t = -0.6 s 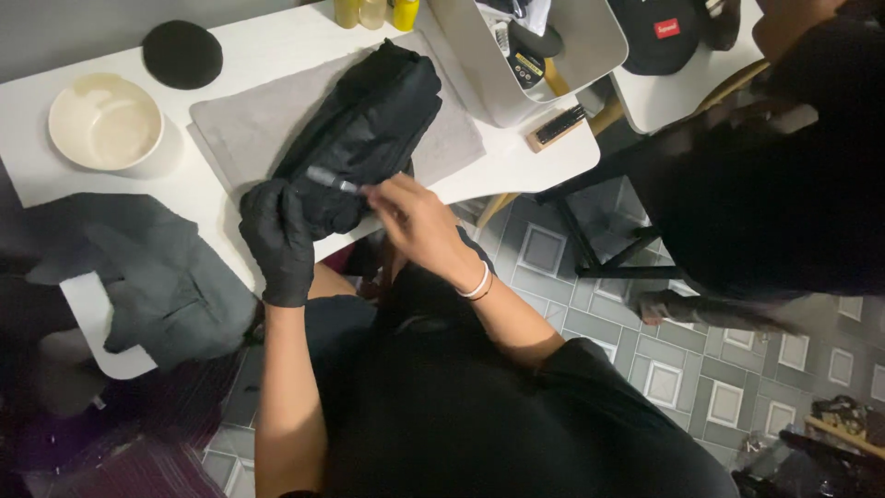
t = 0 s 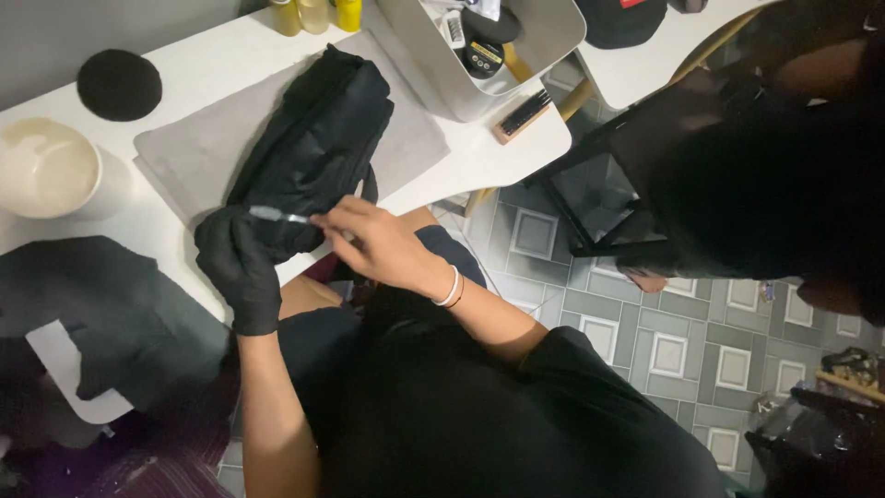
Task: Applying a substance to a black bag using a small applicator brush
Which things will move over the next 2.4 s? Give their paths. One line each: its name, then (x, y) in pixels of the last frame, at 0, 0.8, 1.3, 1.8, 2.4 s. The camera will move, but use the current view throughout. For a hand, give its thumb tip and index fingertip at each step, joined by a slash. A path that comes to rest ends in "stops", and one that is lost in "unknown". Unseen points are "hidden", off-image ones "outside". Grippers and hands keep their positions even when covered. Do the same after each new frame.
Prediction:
small applicator brush: (290, 217) (312, 203) (314, 204) (293, 220) (74, 167)
left hand: (238, 218)/(243, 206) (235, 224)/(233, 208) (242, 220)/(249, 210) (238, 226)/(244, 213) (248, 235)/(246, 227)
right hand: (332, 229)/(329, 228) (351, 218)/(348, 223) (345, 221)/(339, 220) (334, 230)/(325, 228) (125, 147)/(106, 149)

